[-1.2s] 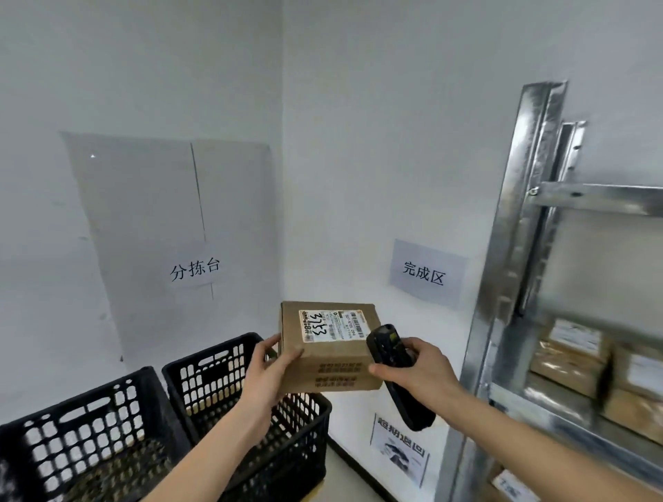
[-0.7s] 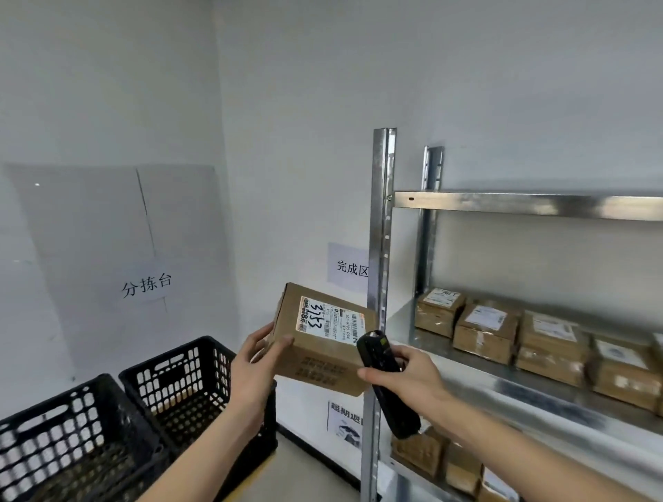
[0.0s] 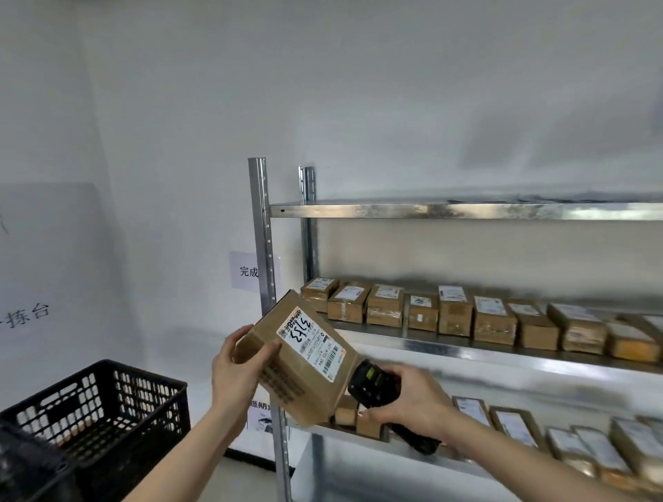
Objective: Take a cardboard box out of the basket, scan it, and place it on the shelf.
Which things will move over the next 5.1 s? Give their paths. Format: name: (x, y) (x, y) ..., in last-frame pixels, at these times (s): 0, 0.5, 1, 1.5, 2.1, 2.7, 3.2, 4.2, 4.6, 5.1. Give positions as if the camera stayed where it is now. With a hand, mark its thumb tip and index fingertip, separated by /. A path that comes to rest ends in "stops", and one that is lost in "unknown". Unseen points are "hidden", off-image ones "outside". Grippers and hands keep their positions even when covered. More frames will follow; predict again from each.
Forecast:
cardboard box labeled 3753: (298, 359) (321, 384) (350, 406) (560, 458) outside outside outside outside outside outside
black handheld barcode scanner: (392, 405) (464, 485) outside outside outside outside outside outside outside outside
left hand: (279, 345)/(259, 328) (299, 362)/(276, 340) (333, 382)/(302, 352) (547, 438)/(499, 410) outside outside outside outside outside outside
right hand: (360, 425)/(370, 376) outside/(439, 458) outside/(480, 491) outside outside outside outside outside outside outside

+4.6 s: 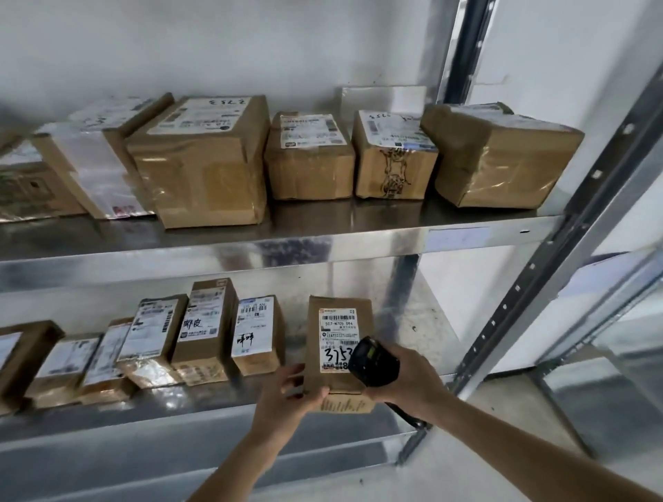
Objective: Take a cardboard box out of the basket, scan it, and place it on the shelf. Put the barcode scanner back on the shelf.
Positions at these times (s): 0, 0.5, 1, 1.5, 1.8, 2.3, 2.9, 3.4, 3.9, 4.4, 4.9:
cardboard box labeled 3753: (340, 353) (336, 331) (335, 324) (335, 323) (333, 325) (333, 325) (333, 325) hidden hidden hidden hidden
black handheld barcode scanner: (387, 379) (379, 343) (375, 335) (385, 344) (386, 358) (243, 443) outside outside (42, 501) (96, 457) (108, 447)
left hand: (327, 396)/(311, 375) (332, 359)/(313, 348) (328, 350)/(310, 337) (328, 343)/(301, 331) (309, 344)/(297, 330) (106, 440)/(106, 408) outside outside outside outside outside
right hand: (366, 402)/(366, 351) (360, 362)/(359, 324) (356, 351)/(356, 309) (366, 358)/(366, 321) (363, 372)/(366, 330) (204, 467)/(221, 409) outside outside outside/(41, 482) (78, 474)/(94, 445) (90, 463)/(113, 428)

